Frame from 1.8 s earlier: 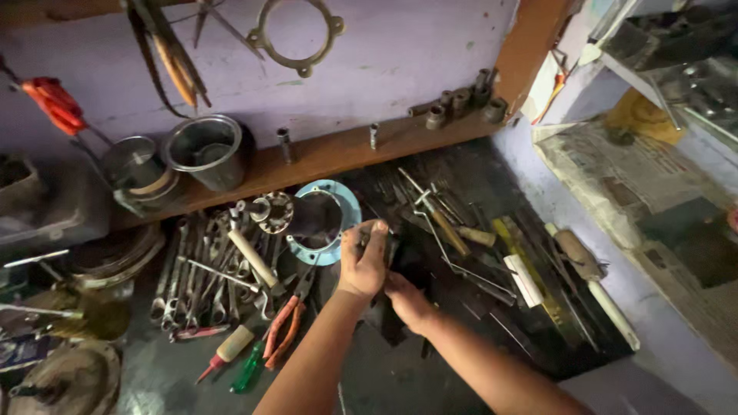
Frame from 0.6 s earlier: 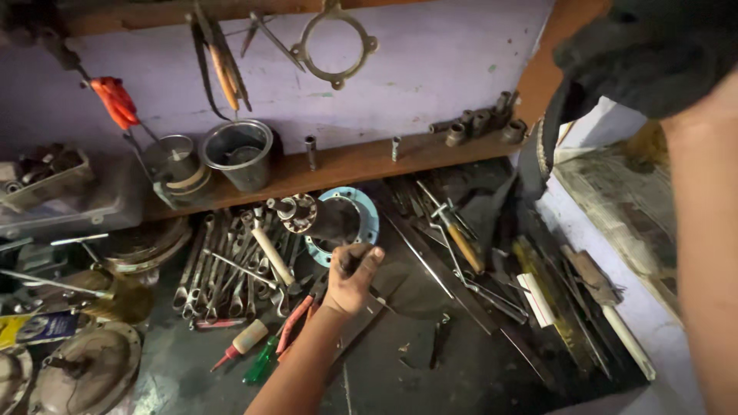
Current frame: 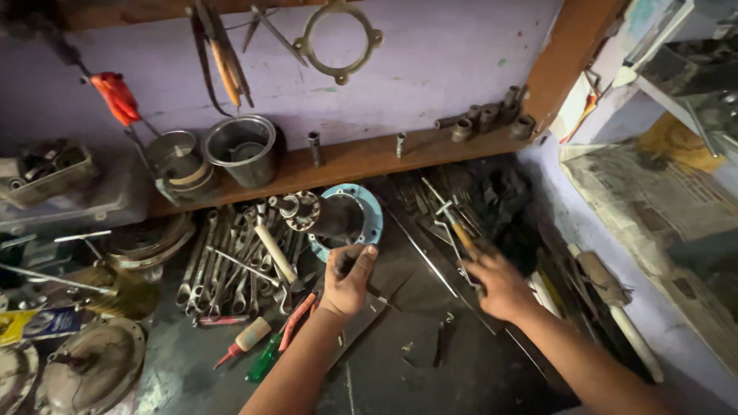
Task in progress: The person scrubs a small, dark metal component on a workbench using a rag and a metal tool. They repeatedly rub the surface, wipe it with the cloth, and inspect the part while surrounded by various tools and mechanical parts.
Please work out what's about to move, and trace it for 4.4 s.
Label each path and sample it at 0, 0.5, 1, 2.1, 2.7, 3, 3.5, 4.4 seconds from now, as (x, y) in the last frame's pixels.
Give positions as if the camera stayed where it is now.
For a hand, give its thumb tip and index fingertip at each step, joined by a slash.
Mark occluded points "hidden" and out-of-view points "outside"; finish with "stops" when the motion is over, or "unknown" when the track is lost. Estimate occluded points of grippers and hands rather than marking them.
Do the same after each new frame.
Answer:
dark metal knife: (347, 263) (349, 262) (341, 259) (272, 345) (376, 311) (385, 309) (394, 305) (391, 303)
small piece of sandpaper: hidden (563, 194) (459, 281) (450, 287) (448, 288) (446, 283) (425, 283) (413, 291)
left hand: (374, 248)/(366, 275) (375, 248)/(367, 274) (365, 247)/(363, 266) (289, 348)/(292, 338) (351, 324)/(343, 328) (354, 324)/(354, 323) (365, 328)/(367, 324) (375, 331)/(375, 323)
right hand: (480, 286)/(459, 259) (534, 223)/(536, 207) (445, 284)/(449, 275) (440, 293)/(440, 290) (444, 291)/(443, 289) (438, 287)/(440, 279) (425, 286)/(423, 282) (412, 289)/(412, 281)

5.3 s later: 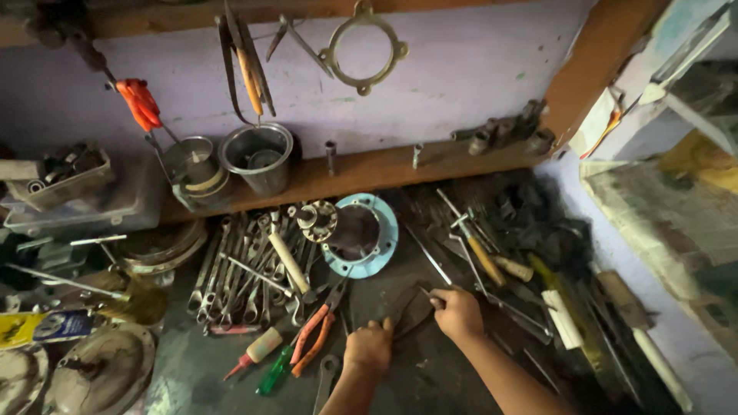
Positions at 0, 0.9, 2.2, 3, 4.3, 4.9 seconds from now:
dark metal knife: (404, 311) (389, 316) (403, 317) (390, 323) (390, 320) (395, 314)
small piece of sandpaper: (435, 300) (420, 311) (428, 316) (414, 313) (403, 319) (400, 319)
left hand: (381, 340)/(381, 328) (365, 339)/(368, 332) (397, 338)/(394, 310) (369, 328)/(364, 326) stops
right hand: (433, 298)/(434, 291) (416, 311)/(417, 300) (425, 314)/(422, 305) (410, 309)/(414, 306) (406, 322)/(401, 312) (392, 326)/(396, 314)

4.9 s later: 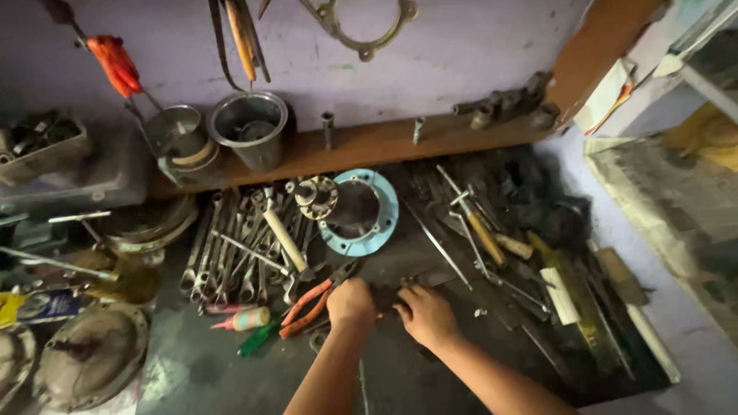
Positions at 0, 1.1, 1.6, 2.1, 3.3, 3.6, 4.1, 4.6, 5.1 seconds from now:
dark metal knife: (398, 290) (393, 297) (393, 295) (392, 296) (391, 302) (401, 294) (400, 309) (398, 297) (396, 305)
small piece of sandpaper: (405, 296) (411, 293) (410, 291) (428, 286) (413, 292) (405, 298) (426, 297) (408, 300) (424, 293)
right hand: (397, 303)/(400, 291) (417, 299)/(408, 294) (414, 294)/(410, 291) (435, 289)/(428, 278) (424, 297)/(415, 286) (408, 313)/(400, 304) (428, 291)/(426, 280) (410, 314)/(401, 303) (428, 288)/(427, 278)

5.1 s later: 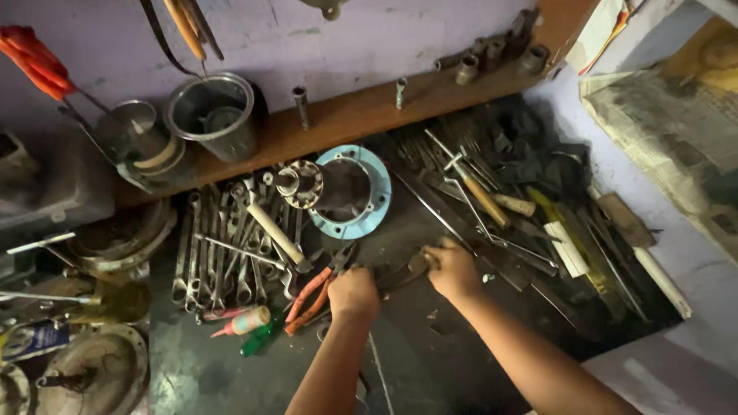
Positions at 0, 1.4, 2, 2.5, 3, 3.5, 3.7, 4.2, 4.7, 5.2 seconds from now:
dark metal knife: (398, 277) (404, 271) (409, 262) (408, 264) (418, 258) (420, 262) (417, 261) (421, 263) (424, 265) (425, 268)
small piece of sandpaper: (424, 261) (422, 257) (444, 239) (427, 248) (439, 244) (442, 243) (439, 242) (442, 244) (445, 246) (450, 246)
left hand: (383, 293)/(370, 281) (388, 293)/(386, 284) (376, 293)/(376, 290) (383, 289)/(383, 285) (394, 290)/(393, 284) (397, 288)/(393, 283) (395, 289)/(393, 282) (400, 292)/(396, 287) (403, 294)/(401, 281) (407, 297)/(405, 289)
right hand: (428, 255)/(426, 245) (433, 258)/(421, 249) (442, 237)/(436, 230) (433, 249)/(423, 244) (437, 246)/(432, 241) (438, 242)/(433, 234) (435, 242)/(431, 235) (438, 241)/(434, 234) (441, 246)/(438, 239) (444, 246)/(441, 238)

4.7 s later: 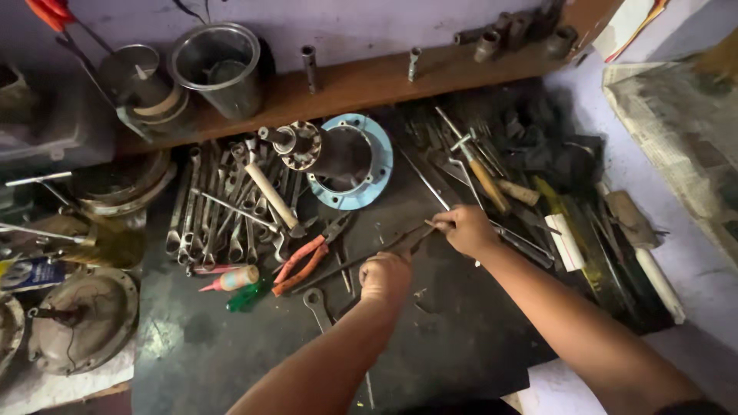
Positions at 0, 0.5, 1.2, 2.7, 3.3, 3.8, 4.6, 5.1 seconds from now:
dark metal knife: (416, 242) (417, 245) (419, 242) (404, 230) (407, 234) (406, 234) (403, 240) (384, 241)
small piece of sandpaper: (441, 225) (445, 226) (454, 230) (442, 224) (433, 220) (426, 220) (434, 217) (401, 226)
left hand: (392, 268)/(392, 256) (396, 272)/(395, 264) (394, 278)/(393, 267) (374, 251)/(379, 245) (380, 252)/(382, 251) (386, 255)/(388, 251) (370, 259)/(368, 260) (356, 255)/(356, 258)
right hand: (436, 225)/(434, 217) (439, 225)/(437, 216) (467, 224)/(460, 211) (437, 224)/(437, 212) (426, 219)/(422, 210) (424, 220)/(418, 213) (432, 216)/(426, 208) (399, 228)/(397, 219)

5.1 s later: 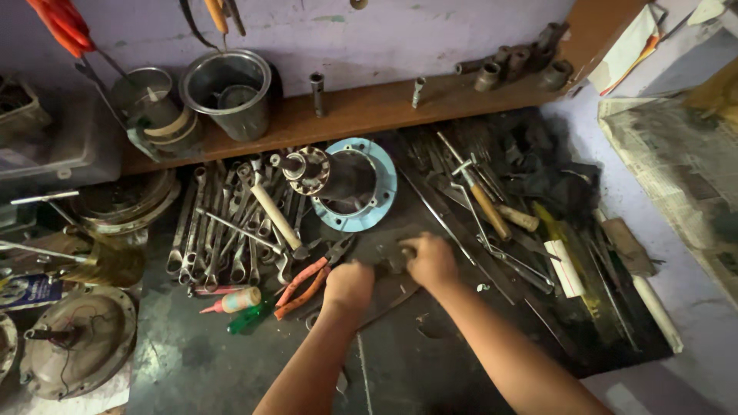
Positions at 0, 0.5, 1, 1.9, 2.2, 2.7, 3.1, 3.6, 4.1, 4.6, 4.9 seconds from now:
dark metal knife: (390, 265) (392, 265) (394, 262) (402, 284) (391, 281) (391, 277) (393, 279) (395, 279) (398, 277) (420, 272) (414, 272)
small piece of sandpaper: (407, 251) (416, 256) (418, 251) (423, 280) (415, 280) (412, 275) (402, 273) (423, 256) (438, 264) (426, 281) (440, 260)
left hand: (362, 280)/(361, 283) (361, 274)/(362, 276) (363, 269)/(363, 274) (378, 302)/(382, 289) (376, 293)/(368, 284) (373, 295)/(366, 290) (377, 294)/(371, 291) (376, 292)/(368, 285) (374, 293)/(369, 290) (393, 283)/(394, 285) (388, 283)/(386, 285)
right hand: (405, 253)/(403, 244) (418, 259)/(413, 249) (421, 250)/(417, 242) (421, 281)/(415, 270) (409, 282)/(409, 273) (410, 278)/(408, 269) (407, 278)/(403, 264) (422, 249)/(427, 244) (439, 270)/(437, 263) (422, 285)/(415, 274) (437, 260)/(436, 252)

